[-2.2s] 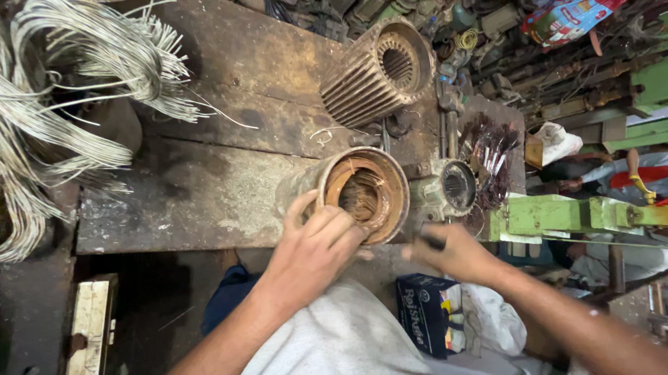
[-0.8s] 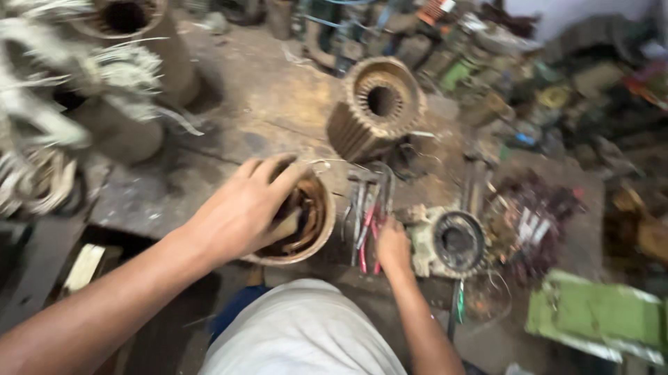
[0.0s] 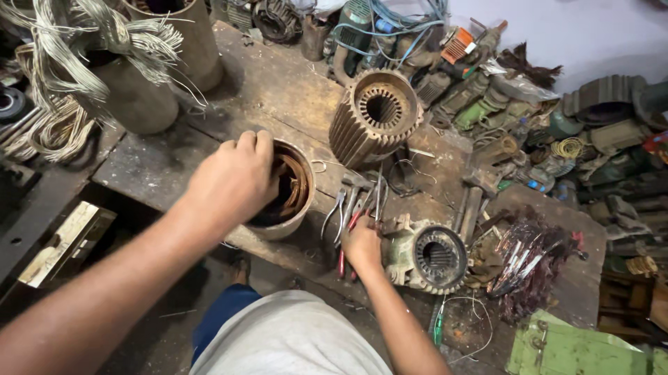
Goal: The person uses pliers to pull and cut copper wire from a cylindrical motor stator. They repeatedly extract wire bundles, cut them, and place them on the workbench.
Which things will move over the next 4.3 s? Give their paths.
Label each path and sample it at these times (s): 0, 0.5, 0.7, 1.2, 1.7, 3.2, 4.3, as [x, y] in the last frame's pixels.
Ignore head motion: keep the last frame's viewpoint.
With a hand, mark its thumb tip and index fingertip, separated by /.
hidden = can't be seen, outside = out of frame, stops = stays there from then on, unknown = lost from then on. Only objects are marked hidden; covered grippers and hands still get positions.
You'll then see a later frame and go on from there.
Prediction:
large red-handled cutting pliers: [359, 211] [367, 215] [380, 208] [412, 229] [314, 204] [319, 195] [339, 229]
left hand: [272, 178]/[260, 146] [260, 161]/[266, 139] [268, 161]/[278, 137] [274, 199]/[259, 170] [266, 197]/[258, 187] [360, 217]/[350, 200] [355, 250]/[345, 253]
right hand: [346, 227]/[363, 220] [355, 230]/[376, 224] [372, 223]/[372, 228] [436, 269]/[449, 247] [357, 214]/[363, 188] [352, 270]/[360, 287] [343, 330]/[358, 333]

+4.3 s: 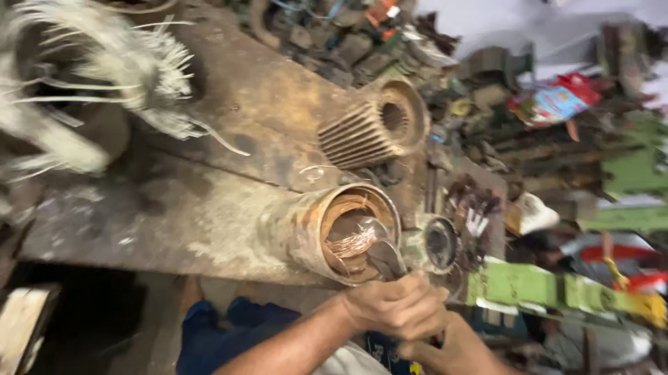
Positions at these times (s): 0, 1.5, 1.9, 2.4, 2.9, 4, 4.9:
cylindrical stator with copper windings: [336, 233] [348, 221] [340, 226] [342, 229] [347, 237] stops
large red-handled cutting pliers: [386, 260] [376, 264] [385, 261] [407, 267] [407, 267] [353, 214] [425, 290]
left hand: [441, 298]/[429, 301] [373, 266]/[352, 242] [346, 238]/[331, 241] [341, 229]/[315, 201] [338, 235]/[339, 192] [355, 244]/[363, 196] [346, 229]/[359, 194]
right hand: [409, 353]/[413, 348] [390, 304]/[363, 300] [394, 301]/[379, 297] [379, 260]/[424, 208] [376, 225]/[371, 186] [344, 229]/[361, 222] [439, 332]/[446, 306]

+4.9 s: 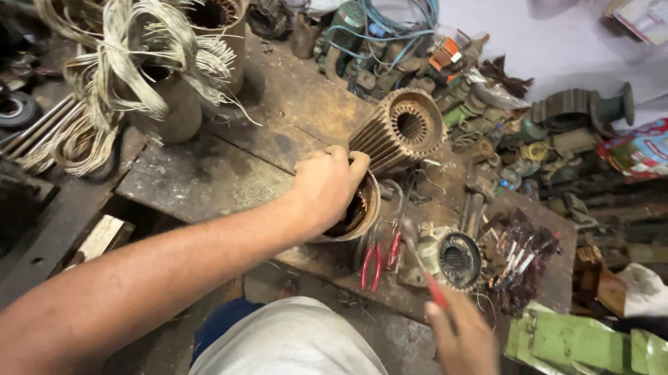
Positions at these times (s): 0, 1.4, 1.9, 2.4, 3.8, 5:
cylindrical stator with copper windings: [342, 206] [334, 198] [334, 198] [334, 198] [334, 198] [335, 188]
large red-handled cutting pliers: [421, 262] [391, 239] [369, 198] [369, 203] [356, 209] [437, 263]
left hand: [341, 193]/[349, 159] [382, 251]/[396, 190] [429, 234]/[433, 191] [433, 243]/[438, 188] [438, 184]/[438, 166] [314, 210]/[323, 153]
right hand: [433, 304]/[441, 280] [424, 214]/[419, 188] [443, 292]/[457, 197] [461, 259]/[468, 189] [453, 199]/[459, 206] [484, 307]/[503, 301]

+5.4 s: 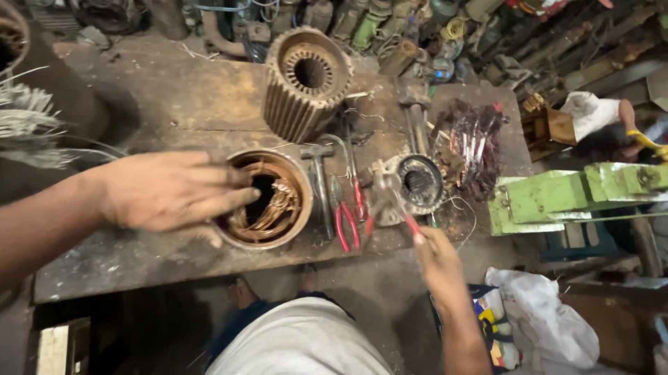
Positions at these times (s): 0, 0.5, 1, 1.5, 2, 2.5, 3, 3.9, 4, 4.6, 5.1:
cylindrical stator with copper windings: [261, 200] [234, 213] [241, 214] [231, 246] [227, 224] [231, 220] [228, 221] [238, 218] [239, 220] [237, 216] [229, 215]
large red-handled cutting pliers: [397, 208] [342, 158] [323, 165] stops
dark steel pliers: hidden [307, 190] [332, 185] [363, 179] [359, 216] [302, 215] [292, 221] [314, 247] [308, 249] [301, 228] [297, 231]
left hand: [215, 231]/[257, 187] [249, 268]/[229, 205] [284, 199]/[239, 177] [204, 267]/[148, 243] [236, 248]/[209, 230] [223, 133]/[192, 111] [229, 135]/[196, 113] [230, 129]/[204, 114] [230, 129]/[204, 110] stops
right hand: [417, 238]/[415, 233] [330, 171]/[324, 164] [285, 190]/[286, 171] [382, 192]/[365, 181] [369, 252]/[354, 241] [345, 235]/[317, 209] [331, 230]/[312, 207] [329, 269]/[332, 251] [318, 271]/[329, 258] [294, 238]/[319, 242] [289, 243]/[301, 248]

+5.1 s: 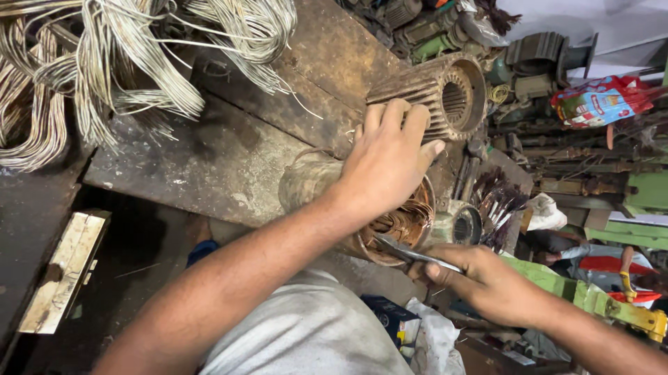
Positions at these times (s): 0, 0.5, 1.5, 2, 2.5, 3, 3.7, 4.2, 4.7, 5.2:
cylindrical stator with copper windings: [371, 210] [372, 209] [385, 211] [360, 211] [364, 218] [357, 200] [389, 209] [386, 205] [384, 212] [390, 212]
large red-handled cutting pliers: [405, 188] [405, 188] [405, 188] [405, 188] [395, 181] [400, 183] [492, 334] [535, 353] [517, 324] [450, 256]
dark steel pliers: [411, 254] [407, 253] [408, 284] [427, 175] stops
left hand: [439, 149]/[423, 116] [441, 147]/[429, 111] [396, 233]/[423, 164] [390, 232]/[430, 170] [406, 250]/[446, 192] [387, 274]/[385, 223] [419, 266]/[408, 242] [402, 236]/[396, 222] [415, 251]/[419, 214] [480, 287]/[512, 266]
right hand: [424, 271]/[413, 272] [412, 267]/[425, 268] [395, 286]/[386, 295] [412, 202]/[394, 198] [362, 182]/[375, 176] [367, 177]/[372, 175] [467, 311]/[468, 287] [517, 305]/[500, 268] [498, 275]/[489, 245] [485, 289]/[474, 274]

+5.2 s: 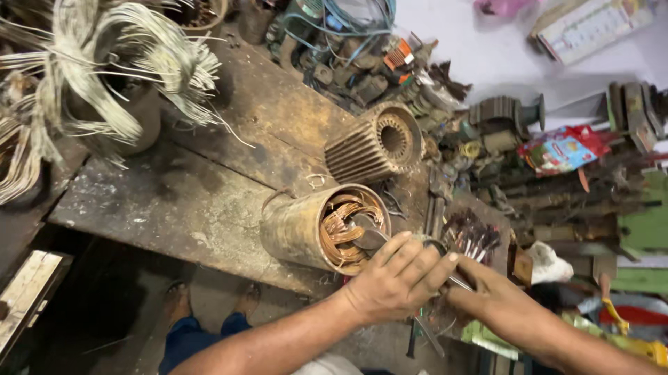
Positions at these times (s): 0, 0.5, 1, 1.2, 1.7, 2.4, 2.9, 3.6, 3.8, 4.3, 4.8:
cylindrical stator with copper windings: [329, 229] [329, 229] [329, 229] [351, 217] [340, 211] [335, 220] [336, 218] [349, 217] [345, 219] [344, 226] [354, 232]
large red-handled cutting pliers: [378, 242] [392, 240] [382, 240] [382, 257] [445, 274] [400, 272] [527, 345] [527, 345] [439, 275] [563, 359] outside
left hand: [434, 285]/[451, 253] [446, 320]/[452, 297] [358, 309]/[412, 305] [353, 262]/[367, 198] [350, 226]/[340, 156] [352, 213]/[340, 189] [354, 211]/[340, 186] [362, 244]/[378, 172] [356, 248]/[372, 179] [358, 245]/[376, 187] [372, 246]/[386, 169]
right hand: [441, 288]/[432, 277] [439, 342]/[435, 339] [361, 336]/[381, 298] [374, 317]/[390, 293] [407, 299]/[421, 293] [364, 260]/[364, 253] [359, 236]/[383, 179] [385, 210]/[388, 199] [352, 238]/[363, 216] [406, 273]/[409, 261] [464, 324]/[462, 290]

